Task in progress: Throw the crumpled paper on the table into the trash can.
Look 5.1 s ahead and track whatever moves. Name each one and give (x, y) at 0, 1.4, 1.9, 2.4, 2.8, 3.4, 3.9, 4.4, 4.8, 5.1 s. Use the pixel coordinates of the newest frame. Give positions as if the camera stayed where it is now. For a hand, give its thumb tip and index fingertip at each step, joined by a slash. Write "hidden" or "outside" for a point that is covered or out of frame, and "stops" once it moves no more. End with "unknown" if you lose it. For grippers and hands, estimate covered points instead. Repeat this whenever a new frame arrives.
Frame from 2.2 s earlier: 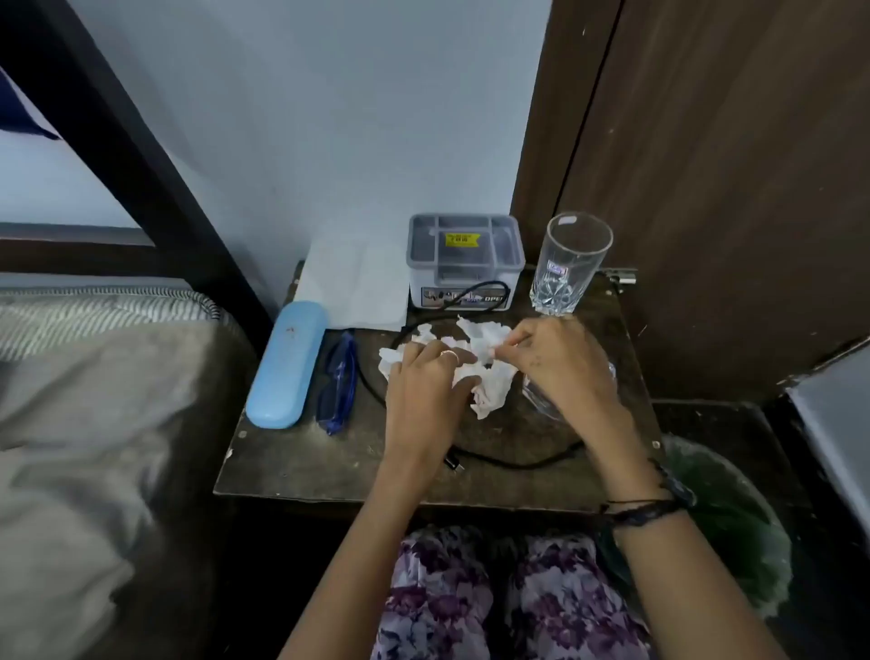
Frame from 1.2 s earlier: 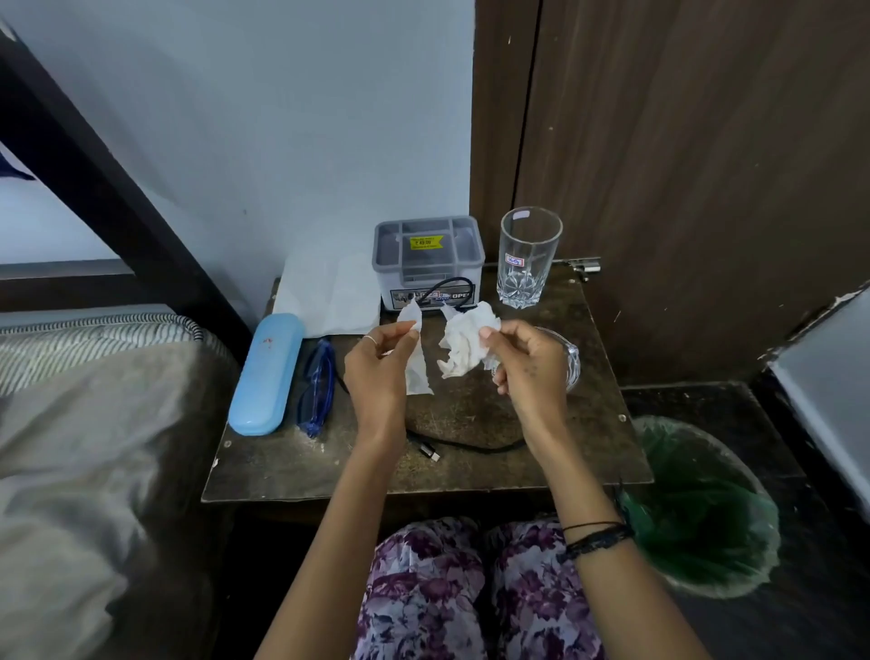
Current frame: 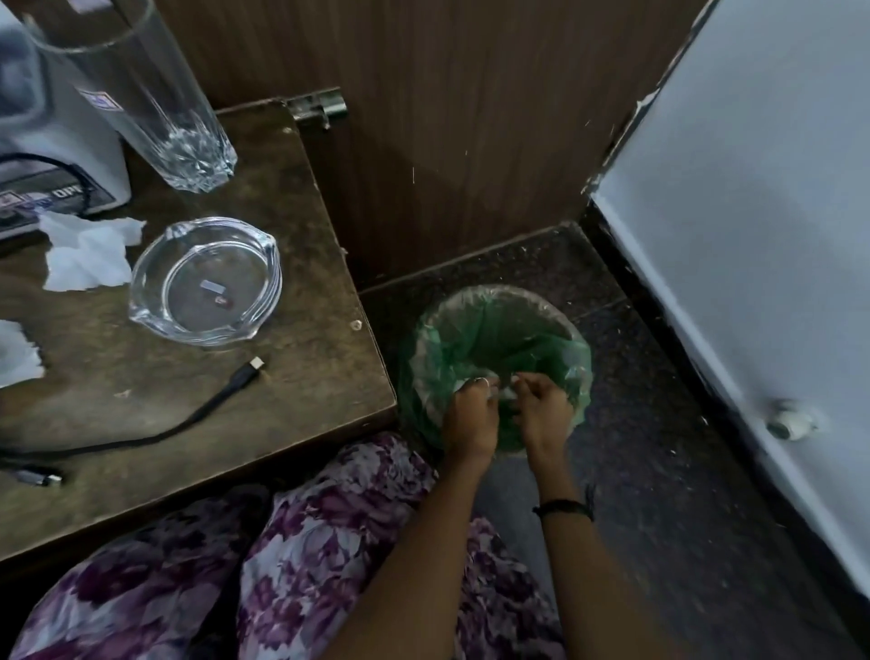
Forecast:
crumpled white paper piece: (90, 250) (81, 250) (149, 243) (517, 327) (514, 392) hidden hidden hidden hidden hidden
small crumpled white paper wad: hidden outside outside (496, 360) hidden hidden hidden hidden hidden hidden
flat wrinkled white paper piece: (16, 354) (16, 354) (16, 354) (16, 354) (16, 354) (16, 354) outside (116, 298) (522, 348) (516, 361)
left hand: (489, 393)/(494, 382) outside (25, 303)/outside (481, 363)/(495, 357) (476, 395)/(483, 362) (250, 369)/(265, 303) outside (61, 367)/(36, 351) (493, 338)/(504, 342) (498, 359)/(503, 369)
right hand: (518, 381)/(510, 378) (93, 260)/(85, 242) (99, 256)/(134, 289) (512, 337)/(513, 352) (509, 386)/(516, 373) (256, 338)/(246, 321) (4, 388)/(5, 341) (122, 336)/(142, 324) (521, 354)/(520, 353) (524, 365)/(525, 370)

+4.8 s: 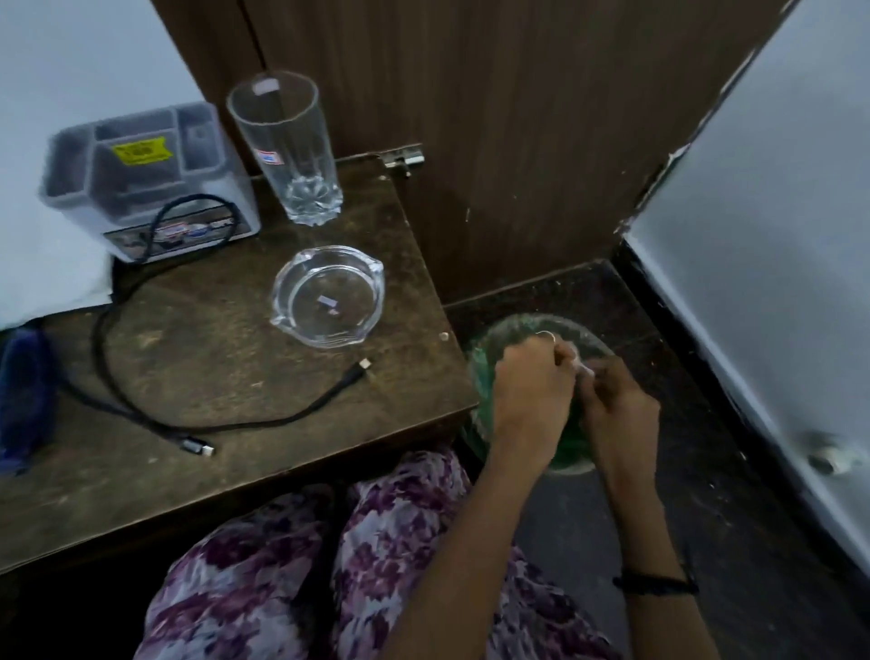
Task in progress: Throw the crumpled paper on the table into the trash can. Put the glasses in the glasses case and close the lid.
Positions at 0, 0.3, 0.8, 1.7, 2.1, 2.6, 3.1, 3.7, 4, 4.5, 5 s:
flat wrinkled white paper piece: (580, 365) (564, 382) hidden hidden hidden hidden hidden hidden hidden hidden hidden
light blue glasses case: outside outside outside outside outside outside (91, 348) (148, 372) (47, 351) (105, 360) (166, 410)
left hand: (559, 353)/(566, 357) (551, 378)/(553, 388) (542, 395)/(553, 389) (123, 360)/(130, 327) outside outside (54, 412)/(14, 317) (132, 425)/(29, 373) (74, 402)/outside (110, 427)/outside (151, 460)/(65, 369)
right hand: (580, 369)/(578, 369) (572, 386)/(572, 391) (560, 399)/(551, 395) (126, 358)/(111, 333) outside outside (153, 372)/(70, 288) (187, 396)/(161, 305) (44, 334)/(129, 301) (101, 358)/(98, 322) (153, 401)/(142, 382)

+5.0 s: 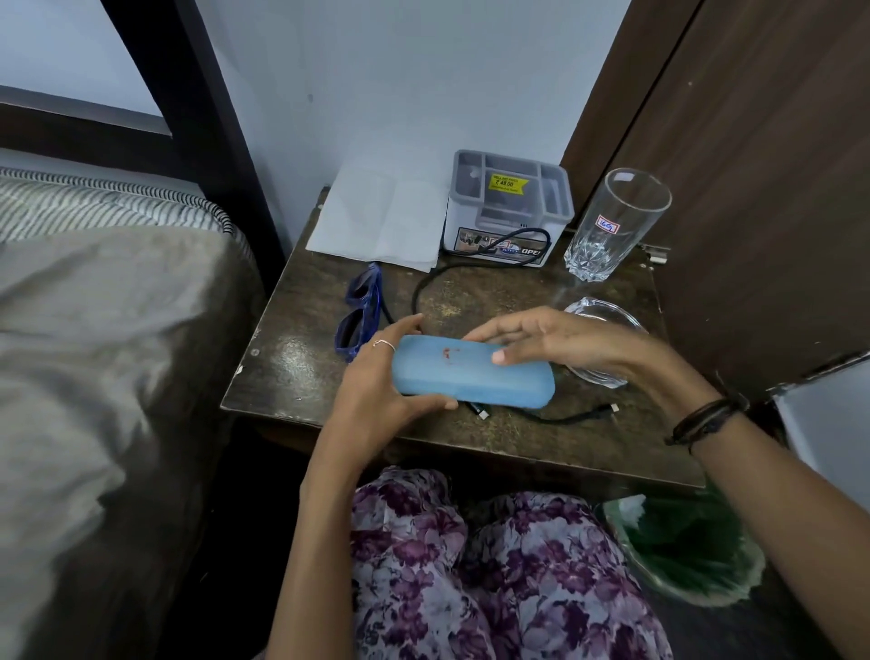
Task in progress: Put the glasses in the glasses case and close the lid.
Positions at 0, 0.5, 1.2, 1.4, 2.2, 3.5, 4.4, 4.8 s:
light blue glasses case: (473, 372) (463, 357) (469, 357) (471, 349) (467, 347) (469, 344) (474, 349) (477, 341)
blue-framed sunglasses: (360, 312) (360, 312) (360, 312) (360, 312) (357, 316) (476, 346) (469, 358) hidden
left hand: (457, 403)/(425, 311) (450, 375)/(411, 309) (451, 395)/(402, 295) (447, 396)/(400, 294) (449, 389)/(403, 291) (448, 395)/(411, 292) (443, 389)/(357, 287) (440, 376)/(408, 295)
right hand: (482, 362)/(459, 343) (466, 378)/(452, 320) (470, 345)/(467, 300) (468, 297)/(468, 271) (359, 267)/(382, 274) (475, 324)/(458, 321) (526, 319)/(514, 295) (510, 376)/(514, 318)

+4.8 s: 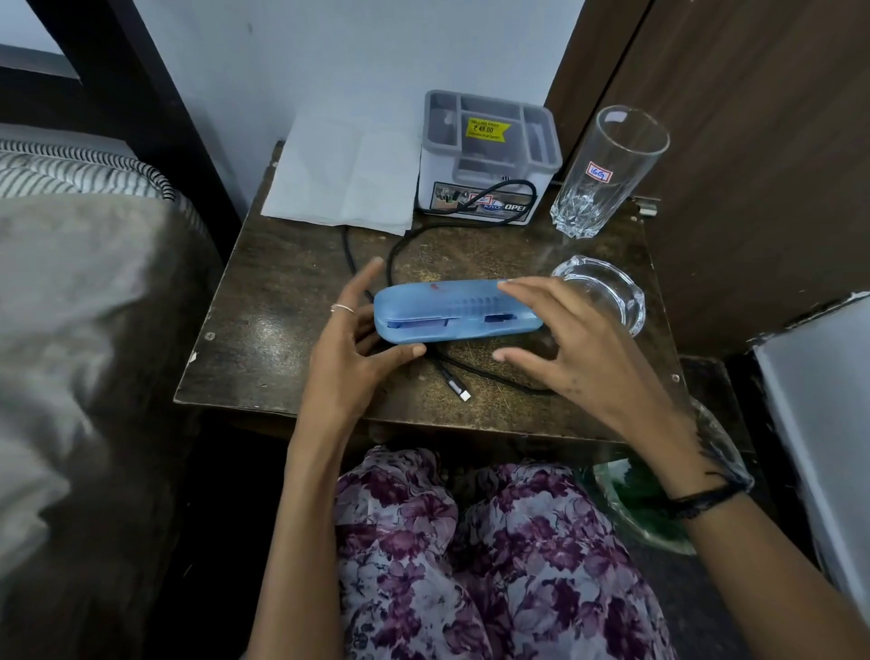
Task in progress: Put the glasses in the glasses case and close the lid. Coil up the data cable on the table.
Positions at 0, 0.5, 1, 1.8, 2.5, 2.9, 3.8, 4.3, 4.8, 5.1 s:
light blue glasses case: (461, 310) (453, 297) (406, 257) (277, 275) stops
black data cable: (390, 265) (390, 265) (390, 265) (390, 265) (390, 265) (394, 284) (497, 249) (460, 268) (456, 291) (459, 281)
left hand: (421, 351)/(381, 262) (413, 333)/(394, 272) (383, 307)/(351, 251) (297, 320)/(210, 278) (406, 310)/(391, 332) (409, 326)/(398, 335) (499, 337)/(508, 348) (411, 246)/(437, 215) (429, 260)/(433, 218) (439, 269)/(462, 291)
right hand: (499, 347)/(500, 282) (516, 319)/(512, 264) (464, 249)/(520, 199) (284, 272)/(317, 258) (460, 291)/(452, 283) (478, 294)/(470, 290) (488, 278)/(504, 258) (437, 303)/(434, 287) (436, 313)/(437, 316) (468, 277)/(465, 263)

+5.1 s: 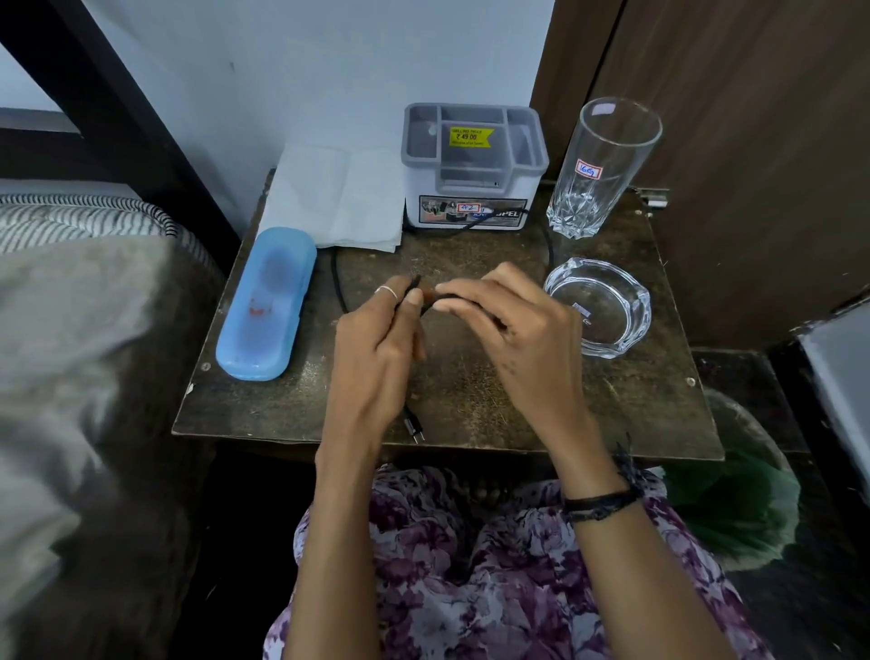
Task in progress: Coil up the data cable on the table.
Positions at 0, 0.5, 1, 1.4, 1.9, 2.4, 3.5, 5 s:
black data cable: (432, 299) (403, 283) (372, 288) (397, 321) (370, 293) (391, 291) (364, 294) (422, 323)
left hand: (415, 287)/(441, 307) (398, 266)/(449, 265) (390, 282)/(385, 235) (408, 275)/(434, 346) (371, 268)/(369, 228) (411, 281)/(413, 313) (391, 282)/(405, 268) (467, 337)/(452, 351)
right hand: (443, 294)/(442, 279) (444, 279)/(435, 245) (416, 324)/(415, 319) (479, 273)/(467, 241) (412, 336)/(392, 293) (440, 297)/(441, 288) (432, 304)/(422, 299) (458, 302)/(453, 288)

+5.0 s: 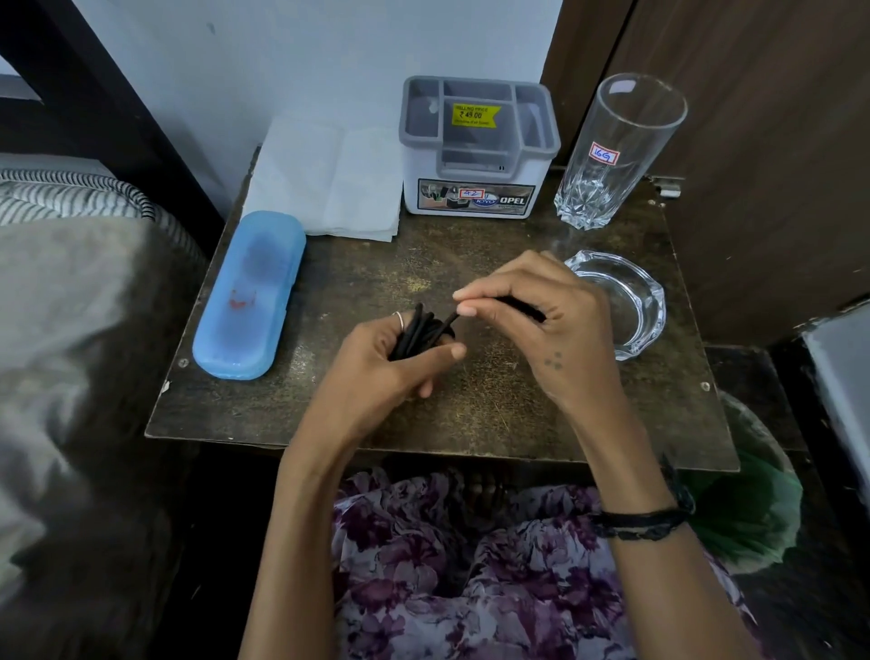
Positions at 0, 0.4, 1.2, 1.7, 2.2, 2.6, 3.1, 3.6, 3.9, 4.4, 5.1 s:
black data cable: (421, 335) (426, 351) (407, 347) (414, 356) (425, 344) (426, 340) (392, 328) (378, 329) (380, 326) (397, 323) (419, 323)
left hand: (469, 337)/(453, 353) (436, 324)/(413, 370) (409, 298)/(388, 345) (433, 283)/(394, 348) (442, 296)/(426, 334) (440, 295)/(443, 321) (380, 275)/(394, 320) (365, 268)/(359, 326) (370, 267)/(368, 317) (389, 273)/(408, 302) (409, 270)/(409, 315)
right hand: (460, 299)/(454, 283) (472, 285)/(453, 267) (438, 292)/(429, 281) (433, 311)/(425, 297) (449, 294)/(445, 278) (443, 313)/(439, 294) (389, 370)/(391, 305) (432, 381)/(410, 339) (450, 368)/(424, 337) (464, 294)/(456, 278) (443, 320)/(424, 304)

